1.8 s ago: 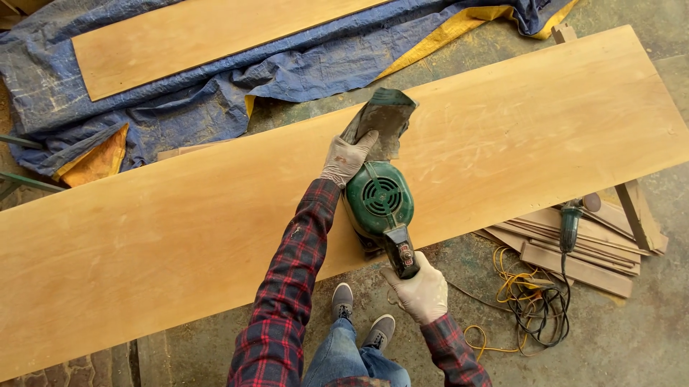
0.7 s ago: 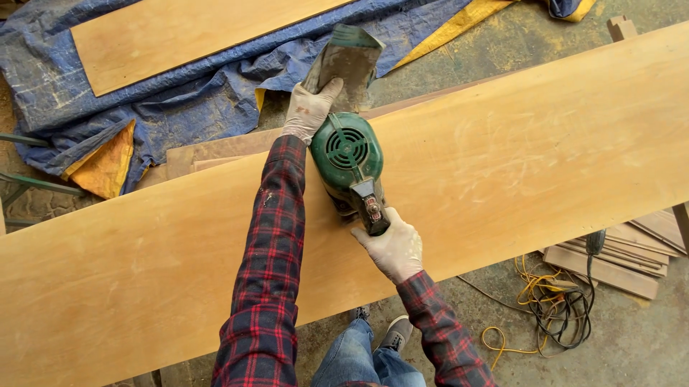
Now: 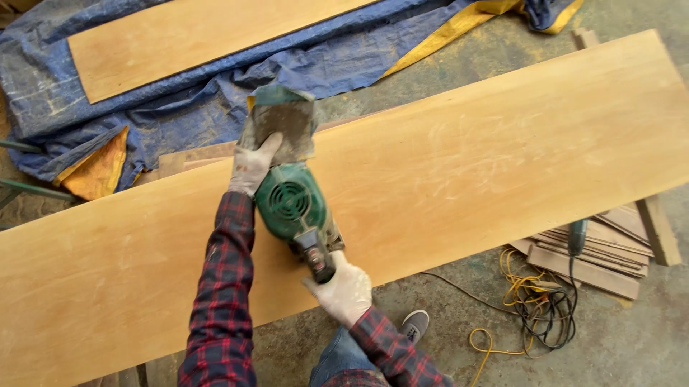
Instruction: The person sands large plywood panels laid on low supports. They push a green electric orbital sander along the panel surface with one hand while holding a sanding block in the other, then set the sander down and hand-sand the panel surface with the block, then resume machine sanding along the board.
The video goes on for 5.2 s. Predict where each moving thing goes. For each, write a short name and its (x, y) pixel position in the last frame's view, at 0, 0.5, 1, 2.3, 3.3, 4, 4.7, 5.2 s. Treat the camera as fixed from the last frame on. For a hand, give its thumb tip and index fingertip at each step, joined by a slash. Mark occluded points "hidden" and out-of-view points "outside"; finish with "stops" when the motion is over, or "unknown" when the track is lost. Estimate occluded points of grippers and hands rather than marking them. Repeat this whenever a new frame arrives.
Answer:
green electric sander: (292, 204) (363, 224) (458, 192) (467, 120) (467, 167) (440, 97) (455, 155) (485, 217)
left hand: (281, 133)/(272, 112) (346, 155)/(331, 135) (443, 122)/(427, 120) (469, 46)/(450, 65) (461, 95)/(443, 106) (442, 26)/(427, 45) (451, 82)/(425, 100) (486, 143)/(469, 129)
right hand: (306, 279)/(330, 262) (395, 293)/(411, 272) (486, 264)/(495, 244) (477, 191)/(492, 187) (486, 240)/(498, 227) (447, 165)/(463, 163) (469, 229)/(483, 221) (495, 294)/(506, 280)

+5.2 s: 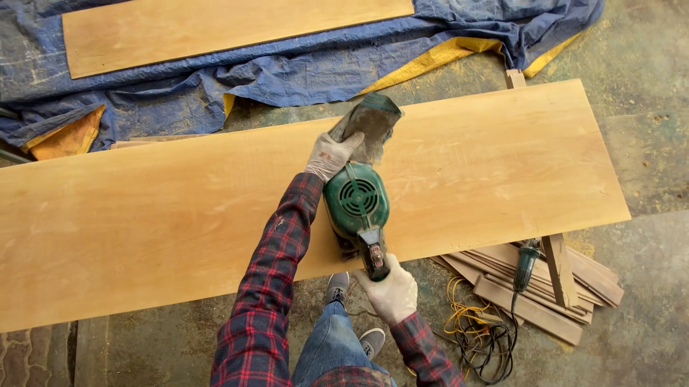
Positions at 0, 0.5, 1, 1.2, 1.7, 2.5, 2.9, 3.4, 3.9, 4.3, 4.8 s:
green electric sander: (357, 201) (340, 170) (326, 107) (328, 104) (317, 158) (302, 208) (297, 154) (289, 105) (289, 135) (280, 194) (285, 213)
left hand: (361, 134)/(357, 123) (347, 107)/(339, 119) (337, 46)/(327, 59) (338, 41)/(326, 56) (327, 94)/(310, 115) (307, 143)/(291, 164) (300, 92)/(287, 113) (294, 41)/(291, 55) (293, 70)/(289, 83) (286, 129)/(278, 128) (292, 143)/(284, 154)
right hand: (354, 271)/(373, 263) (335, 235)/(355, 231) (313, 167)/(334, 165) (313, 166)/(333, 165) (302, 225)/(324, 218) (295, 279)/(317, 270) (289, 219)/(311, 212) (281, 168)/(304, 165) (277, 202)/(300, 196) (271, 265)/(296, 253) (274, 284)/(299, 274)

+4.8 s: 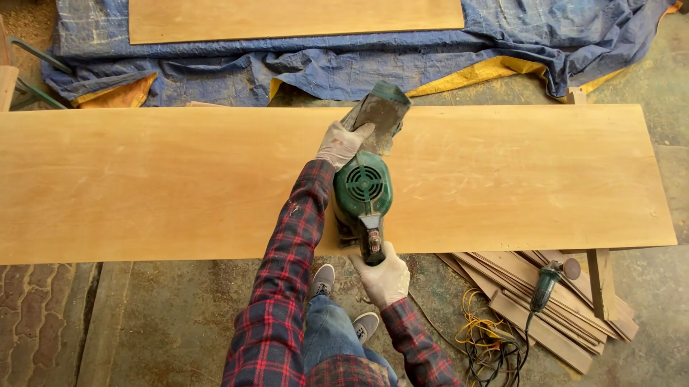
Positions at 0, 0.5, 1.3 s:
green electric sander: (363, 188) (370, 135) (356, 110)
left hand: (378, 122)/(362, 133) (384, 79)/(365, 96) (369, 49)/(358, 61)
right hand: (351, 254)/(371, 249) (354, 195)/(374, 196) (338, 170)/(358, 172)

